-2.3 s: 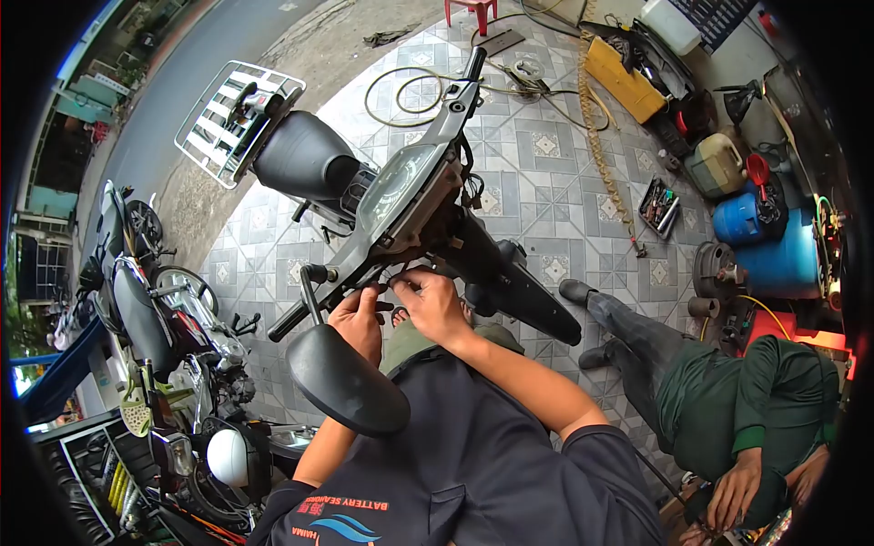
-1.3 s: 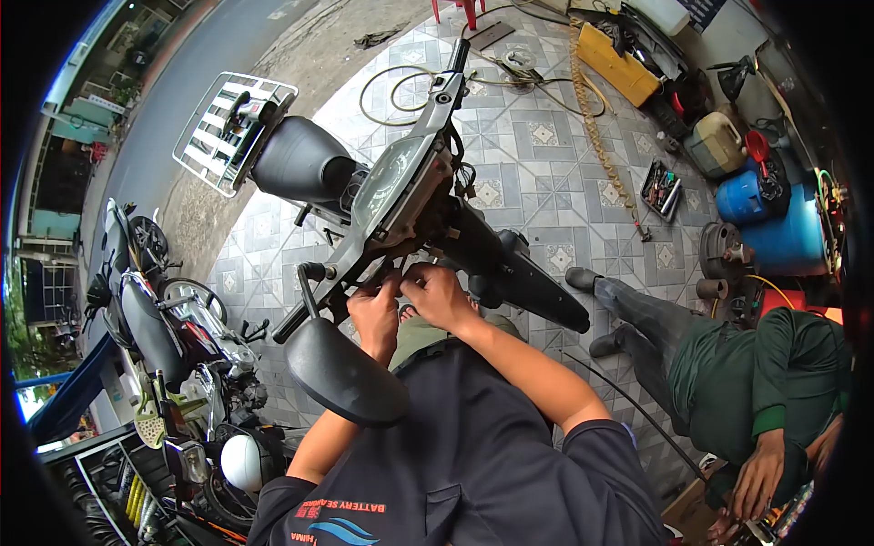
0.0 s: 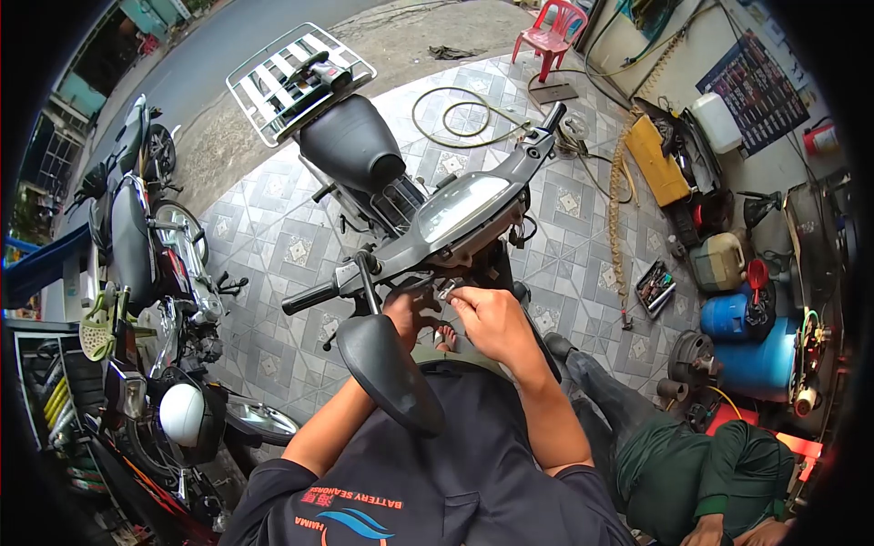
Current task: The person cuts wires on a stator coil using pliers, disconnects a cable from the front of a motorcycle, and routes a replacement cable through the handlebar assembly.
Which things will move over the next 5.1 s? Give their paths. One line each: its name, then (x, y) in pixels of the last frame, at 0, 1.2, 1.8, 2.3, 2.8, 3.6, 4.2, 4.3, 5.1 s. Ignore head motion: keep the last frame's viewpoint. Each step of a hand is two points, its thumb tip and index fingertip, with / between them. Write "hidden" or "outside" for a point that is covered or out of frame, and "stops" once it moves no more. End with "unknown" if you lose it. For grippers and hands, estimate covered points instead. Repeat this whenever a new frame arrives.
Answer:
black control cable: (432, 292) hidden hidden (443, 309) (443, 305) (429, 307) (433, 311) (435, 312) (430, 319)
left hand: (415, 289)/(428, 287) (446, 309)/(440, 304) (453, 314)/(452, 311) (435, 313)/(436, 311) (439, 301)/(438, 301) (432, 312)/(429, 306) (424, 288)/(442, 294) (421, 287)/(439, 294) (433, 296)/(440, 306)
right hand: (458, 302)/(458, 294) (444, 329)/(451, 327) (458, 321)/(462, 323) (461, 319)/(455, 314) (464, 317)/(460, 311) (437, 325)/(440, 324) (445, 336)/(449, 336) (446, 334)/(449, 333) (444, 341)/(446, 335)

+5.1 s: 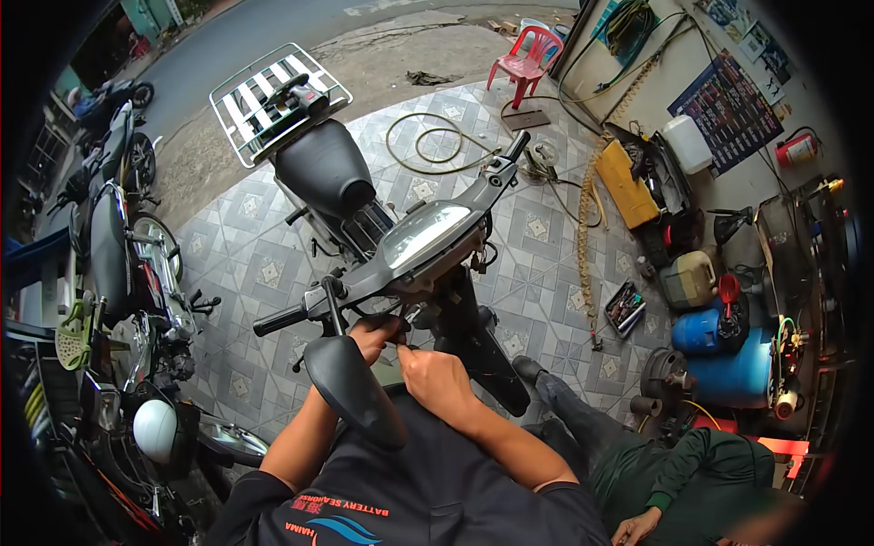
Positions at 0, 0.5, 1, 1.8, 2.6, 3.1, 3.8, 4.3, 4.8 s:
black control cable: (393, 341) (398, 344) (395, 341) (382, 319) hidden hidden hidden hidden hidden
left hand: (396, 320)/(404, 329) (390, 315)/(402, 321) (389, 313)/(402, 318) (398, 325)/(392, 330) (391, 319)/(400, 321) (365, 315)/(388, 307) (383, 308)/(387, 301) (367, 304)/(374, 296) (341, 342)/(335, 331)
right hand: (407, 363)/(409, 357) (405, 362)/(407, 355) (406, 357)/(405, 346) (389, 359)/(385, 355) (384, 360)/(382, 359) (416, 385)/(429, 366) (506, 430)/(504, 436) (552, 395)/(544, 404) (519, 378)/(520, 381)

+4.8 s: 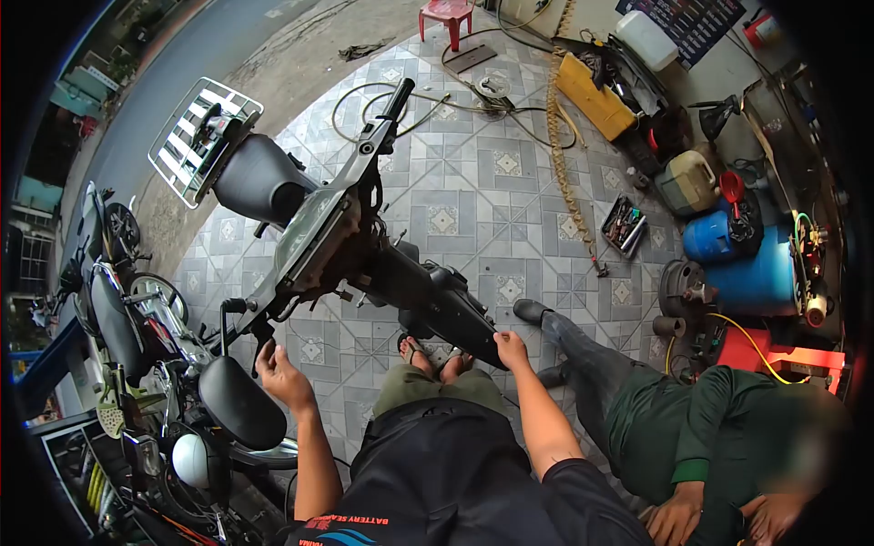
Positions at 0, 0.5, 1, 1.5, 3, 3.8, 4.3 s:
left hand: (274, 348)/(269, 339) (230, 310)/(228, 296) (228, 269)/(232, 256) (262, 314)/(267, 307) (282, 264)/(272, 263) (285, 235)/(267, 228) (277, 259)/(252, 242)
right hand: (496, 333)/(501, 334) (472, 365)/(479, 355) (451, 373)/(457, 368) (511, 319)/(512, 323) (478, 280)/(482, 283) (486, 286)/(492, 292) (461, 273)/(463, 273)

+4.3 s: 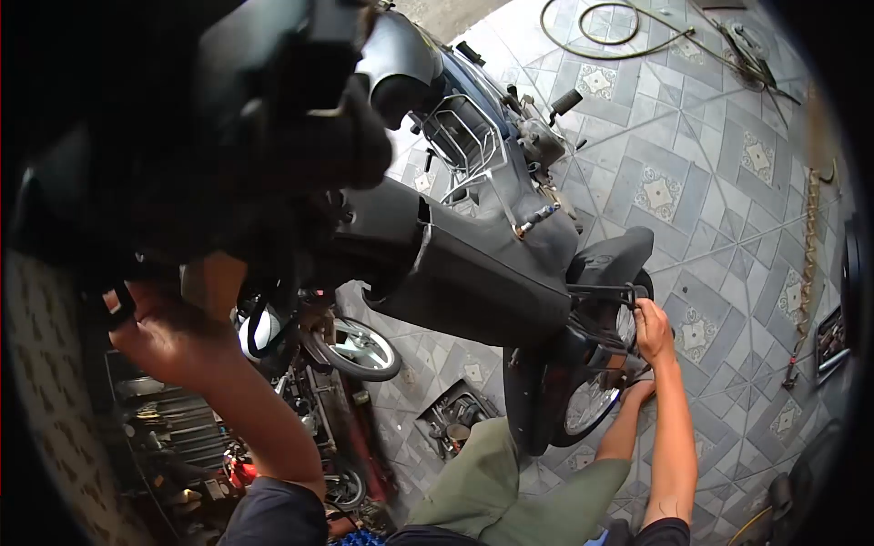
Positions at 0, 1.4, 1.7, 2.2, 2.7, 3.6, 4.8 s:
black control cable: (625, 300) (632, 428) (619, 430) (633, 422) (646, 407) (654, 418) (668, 341)
left hand: (110, 299)/(121, 244) (280, 252)/(279, 237) (288, 258)/(283, 244) (291, 247)/(278, 230) (262, 253)/(268, 231) (265, 236)/(267, 219) (252, 275)/(249, 266)
right hand: (637, 309)/(641, 309) (641, 312)/(649, 307) (628, 314)/(636, 308) (641, 321)/(649, 313) (651, 321)/(658, 315) (644, 309)/(648, 327) (691, 394)/(689, 407)

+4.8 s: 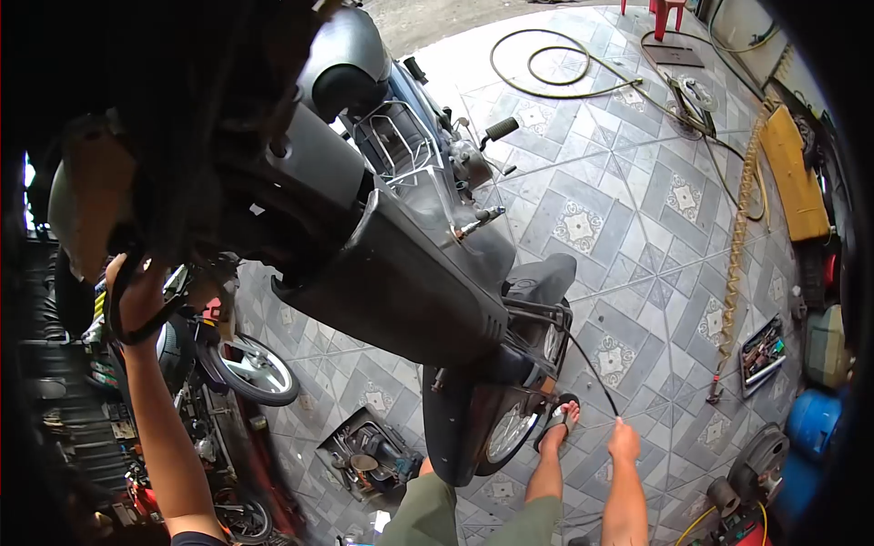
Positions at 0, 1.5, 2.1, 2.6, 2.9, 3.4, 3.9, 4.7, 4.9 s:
black control cable: (590, 366) (603, 340) (603, 357) (591, 371) (608, 369) (608, 379) stops
left hand: (147, 259)/(146, 249) (147, 259)/(154, 249) (164, 327)/(182, 291) (253, 349)/(283, 382) (248, 330)/(272, 375) (210, 333)/(236, 310) (229, 354)/(245, 344) (325, 460)/(335, 436) (394, 534)/(398, 505)
right hand: (618, 415)/(616, 428) (608, 443)/(620, 438) (569, 329)/(574, 314) (566, 333)/(570, 326) (573, 332)/(574, 329) (594, 433)/(608, 424) outside outside outside

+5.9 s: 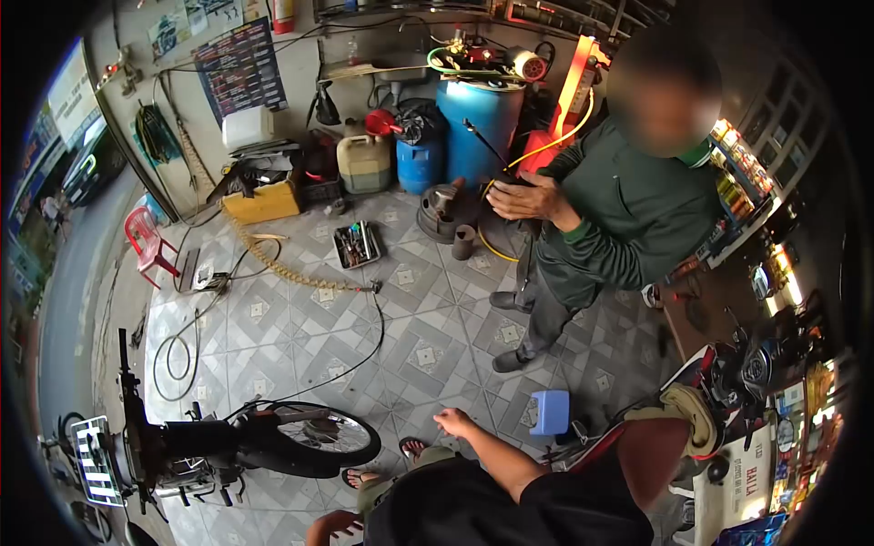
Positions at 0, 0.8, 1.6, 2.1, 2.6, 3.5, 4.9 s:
left hand: (360, 516)/(357, 521) (342, 502)/(344, 505) (346, 493)/(349, 496) (355, 495)/(355, 496) (356, 500)/(358, 502) (356, 498)/(359, 502) (333, 510)/(339, 513)
right hand: (435, 417)/(439, 423) (476, 442)/(479, 449) (461, 433)/(466, 435) (463, 435)/(466, 438) (462, 433)/(467, 436) (461, 436)/(466, 437) (428, 427)/(434, 428)

